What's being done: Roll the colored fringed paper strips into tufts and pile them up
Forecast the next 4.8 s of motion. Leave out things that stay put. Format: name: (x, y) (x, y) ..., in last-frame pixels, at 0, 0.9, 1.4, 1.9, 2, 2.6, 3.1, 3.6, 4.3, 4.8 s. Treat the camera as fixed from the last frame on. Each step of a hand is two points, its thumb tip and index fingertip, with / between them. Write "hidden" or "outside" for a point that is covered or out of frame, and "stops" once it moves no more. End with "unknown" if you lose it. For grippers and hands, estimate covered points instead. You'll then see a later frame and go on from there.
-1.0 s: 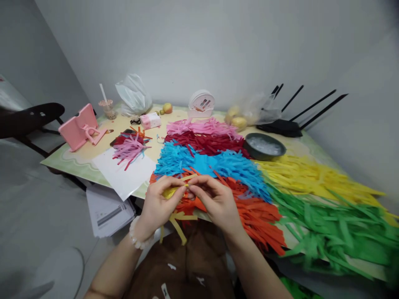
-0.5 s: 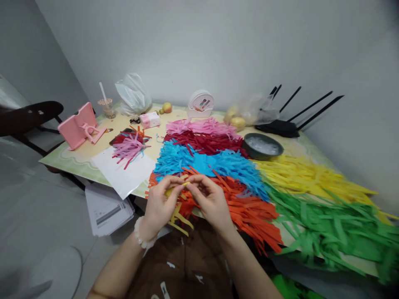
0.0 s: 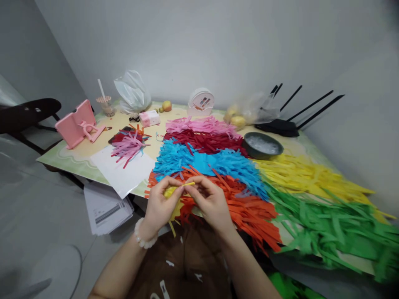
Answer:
yellow fringed paper strip: (174, 193) (111, 193) (120, 149) hidden hidden hidden hidden (123, 149) stops
green fringed paper strip: (334, 227) (334, 227) (334, 227) (334, 227) (334, 227) (334, 227) (359, 216) (329, 187) (204, 132) (186, 185)
left hand: (184, 187)/(182, 189) (104, 164)/(105, 167) (142, 145)/(143, 145) (222, 154)/(222, 151) (293, 187)/(295, 190) (362, 239)/(353, 225) (361, 211)/(356, 206) (321, 175)/(323, 175) (192, 131)/(194, 129) (170, 196)/(177, 195)
right hand: (187, 185)/(187, 185) (188, 202)/(184, 194) (208, 212)/(201, 214) (396, 256)/(378, 246) (387, 255)/(369, 240) (398, 240)/(385, 237) outside (323, 215)/(323, 210) (336, 226)/(331, 235) (206, 194)/(190, 189)

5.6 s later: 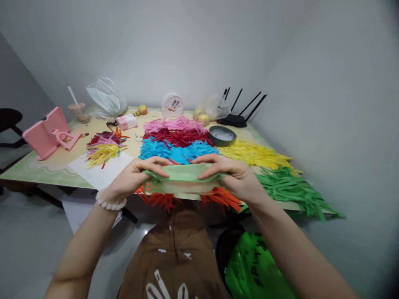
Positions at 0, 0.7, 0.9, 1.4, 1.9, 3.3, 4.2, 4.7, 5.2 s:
green fringed paper strip: (184, 177) (195, 185) (198, 181) (197, 174) (195, 176) (190, 176) (190, 176) (188, 178) (190, 181)
left hand: (159, 179)/(168, 179) (190, 190)/(186, 195) (190, 189)/(189, 188) (172, 174)/(192, 162) (167, 179)/(177, 186) (186, 165)/(180, 174) (187, 174)/(179, 177) (184, 173)/(174, 178) (180, 175)/(185, 176)
right hand: (219, 180)/(200, 182) (222, 178)/(208, 199) (226, 174)/(209, 192) (238, 177)/(215, 181) (227, 177)/(208, 190) (205, 172)/(202, 172) (203, 164)/(207, 173) (200, 172)/(209, 180) (208, 177)/(201, 178)

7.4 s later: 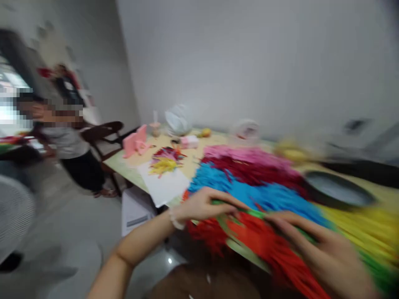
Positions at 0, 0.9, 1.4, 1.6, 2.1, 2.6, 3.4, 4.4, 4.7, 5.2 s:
green fringed paper strip: (254, 214) (311, 206) (296, 210) (297, 215) (301, 215) (285, 202) (291, 150) (253, 184) (250, 201) (248, 219)
left hand: (246, 217)/(254, 216) (261, 206)/(267, 207) (255, 215)/(258, 226) (268, 219)/(272, 223) (263, 219)/(272, 221) (273, 215)/(292, 211) (246, 162)/(245, 166) (245, 188)/(246, 191) (251, 206)/(251, 209) (248, 220)/(249, 224)
right hand: (271, 227)/(265, 223) (293, 220)/(280, 211) (301, 232)/(288, 230) (306, 238)/(285, 237) (273, 224)/(268, 235) (280, 222)/(273, 222) (322, 172)/(327, 176) (280, 189)/(275, 192) (255, 211)/(251, 211) (253, 220)/(251, 220)

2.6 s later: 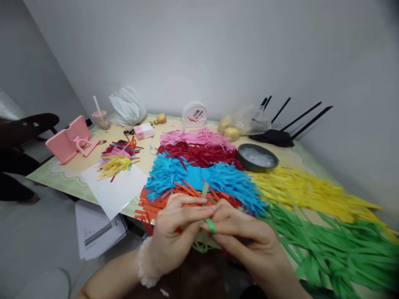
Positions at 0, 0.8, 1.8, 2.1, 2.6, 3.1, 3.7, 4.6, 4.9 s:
green fringed paper strip: (209, 224) (210, 154) (170, 214) (173, 232) (173, 257) (180, 251) (174, 258) (97, 177) (118, 177)
left hand: (207, 224)/(222, 218) (184, 158)/(186, 161) (185, 189)/(186, 191) (191, 208)/(191, 211) (190, 225)/(191, 228) (189, 229)/(192, 218) (193, 236)/(184, 236) (129, 168)/(131, 168) (135, 164)/(136, 163)
right hand: (211, 236)/(204, 241) (245, 147)/(248, 149) (216, 178)/(213, 180) (195, 213)/(193, 212) (194, 225)/(193, 222) (192, 227)/(192, 224) (197, 226)/(196, 236) (183, 253)/(180, 245) (220, 239)/(215, 232)

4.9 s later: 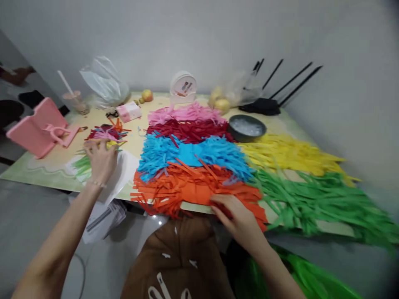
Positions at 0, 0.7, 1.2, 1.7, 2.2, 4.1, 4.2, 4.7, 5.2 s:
orange fringed paper strip: (196, 190) (196, 190) (196, 190) (196, 190) (206, 191) (87, 187) (107, 210) (172, 223) (192, 198)
left hand: (121, 150)/(122, 148) (197, 202)/(197, 198) (195, 198)/(195, 195) (194, 193)/(196, 195) (203, 194)/(197, 194) (90, 196)/(87, 191) (131, 209)/(133, 208) (157, 214)/(162, 205) (163, 198)/(166, 189)
right hand: (213, 206)/(208, 202) (213, 199)/(212, 199) (213, 198)/(213, 199) (213, 199)/(213, 199) (214, 199)/(213, 199) (223, 184)/(220, 173) (215, 204)/(211, 186) (204, 214)/(184, 210) (241, 197)/(216, 189)

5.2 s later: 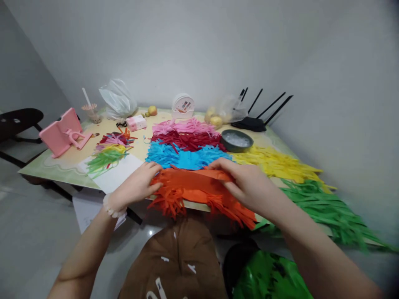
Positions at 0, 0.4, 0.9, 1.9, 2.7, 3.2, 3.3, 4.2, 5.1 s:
orange fringed paper strip: (189, 182) (199, 186) stops
left hand: (167, 185)/(169, 178) (188, 181)/(182, 187) (181, 178)/(182, 174) (189, 191)/(176, 193) (179, 184)/(188, 191) (183, 183)/(186, 175) (183, 182)/(183, 181) (185, 183)/(183, 180) (185, 186)/(189, 186)
right hand: (224, 180)/(207, 175) (233, 190)/(211, 180) (222, 184)/(212, 181) (212, 192)/(204, 182) (223, 189)/(220, 195) (216, 184)/(216, 181) (213, 185)/(211, 184) (217, 186)/(211, 181) (216, 187)/(213, 185)

